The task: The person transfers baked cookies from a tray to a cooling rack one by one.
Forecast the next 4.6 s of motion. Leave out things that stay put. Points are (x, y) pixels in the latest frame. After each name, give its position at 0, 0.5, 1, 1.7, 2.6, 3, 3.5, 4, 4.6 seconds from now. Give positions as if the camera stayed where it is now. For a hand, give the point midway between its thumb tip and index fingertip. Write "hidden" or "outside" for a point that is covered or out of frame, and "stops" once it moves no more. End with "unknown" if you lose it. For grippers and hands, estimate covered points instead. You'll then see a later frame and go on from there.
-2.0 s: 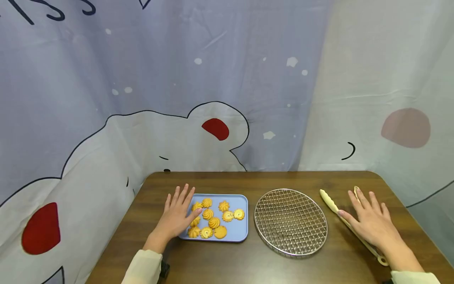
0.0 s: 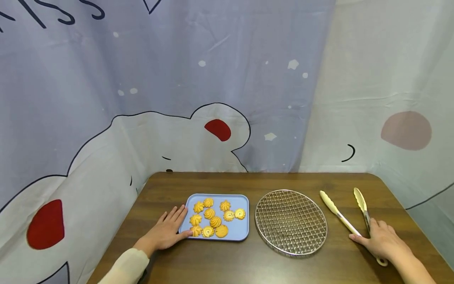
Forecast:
cream-tipped metal tongs: (346, 222) (346, 222) (346, 222) (346, 222) (353, 212) (342, 209) (329, 212) (315, 214) (304, 218)
right hand: (356, 225) (355, 227) (356, 227) (356, 227) (360, 211) (346, 203) (332, 205) (317, 206) (305, 209)

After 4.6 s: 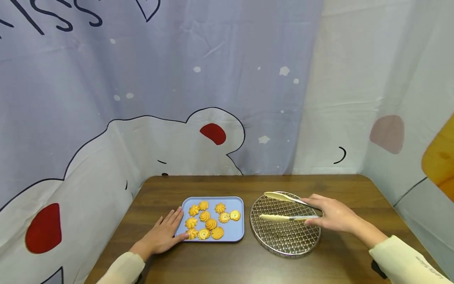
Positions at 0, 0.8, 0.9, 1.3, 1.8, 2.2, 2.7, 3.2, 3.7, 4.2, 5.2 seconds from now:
cream-tipped metal tongs: (298, 218) (282, 220) (280, 220) (274, 218) (269, 216) (264, 214) (260, 213) (259, 212) (264, 209) (276, 206) (298, 203)
pale ring-shaped swirl cookie: (235, 215) (235, 215) (235, 215) (235, 215) (235, 215) (235, 215) (235, 215) (234, 215) (238, 211) (249, 206) (271, 200)
right hand: (298, 209) (282, 211) (281, 211) (274, 211) (268, 209) (265, 208) (261, 207) (259, 207) (265, 205) (277, 202) (299, 199)

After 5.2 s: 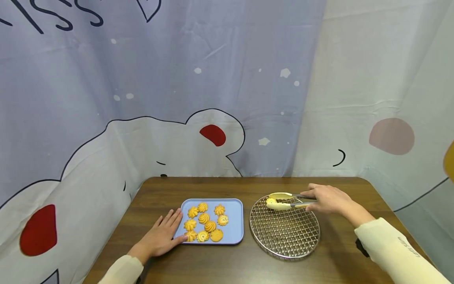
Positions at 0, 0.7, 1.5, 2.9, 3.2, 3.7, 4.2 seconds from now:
cream-tipped metal tongs: (298, 205) (301, 205) (287, 206) (256, 217) (254, 220) stops
right hand: (299, 201) (302, 201) (288, 202) (257, 212) (253, 214) stops

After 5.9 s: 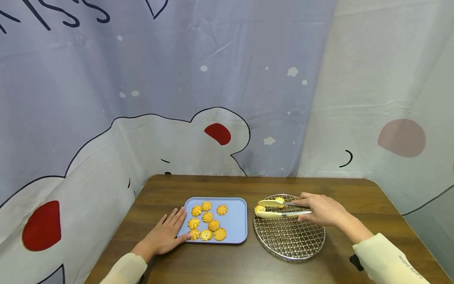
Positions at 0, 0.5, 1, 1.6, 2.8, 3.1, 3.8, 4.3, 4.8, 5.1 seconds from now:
cream-tipped metal tongs: (289, 214) (297, 213) (298, 213) (283, 211) (256, 212) (252, 211) (248, 211) (249, 211) (256, 210) (263, 211)
pale ring-shaped swirl cookie: (260, 210) (268, 209) stops
golden star-shaped piped cookie: (222, 210) (222, 210) (222, 210) (222, 210) (222, 210) (222, 210) (222, 210) (223, 209) (230, 207) (236, 207)
right hand: (291, 211) (298, 210) (300, 209) (284, 207) (257, 207) (252, 206) (249, 206) (250, 206) (258, 206) (265, 207)

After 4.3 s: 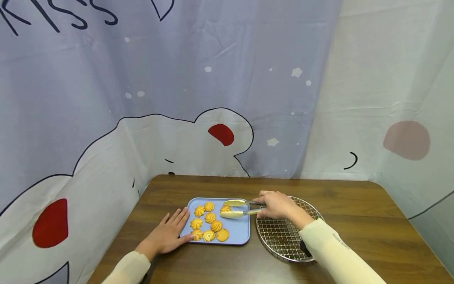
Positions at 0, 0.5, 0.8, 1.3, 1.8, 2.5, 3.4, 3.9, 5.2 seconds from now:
cream-tipped metal tongs: (251, 211) (259, 211) (266, 213) (277, 213) (288, 216) (305, 218) (322, 220) (325, 217) (327, 222)
golden star-shaped piped cookie: (226, 209) (233, 208) (239, 208) (250, 208) (260, 208) (275, 209) (291, 209) stops
right hand: (252, 207) (260, 207) (267, 208) (279, 209) (290, 211) (307, 215) (323, 217) (325, 214) (328, 220)

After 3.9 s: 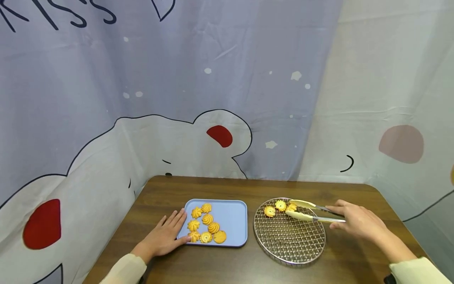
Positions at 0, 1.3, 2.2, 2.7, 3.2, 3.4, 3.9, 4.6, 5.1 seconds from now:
cream-tipped metal tongs: (322, 219) (324, 224) (293, 216) (276, 221) (262, 227) (259, 228) (251, 229) stops
right hand: (322, 216) (325, 222) (296, 212) (278, 216) (265, 221) (261, 222) (254, 223) (250, 225) (254, 224)

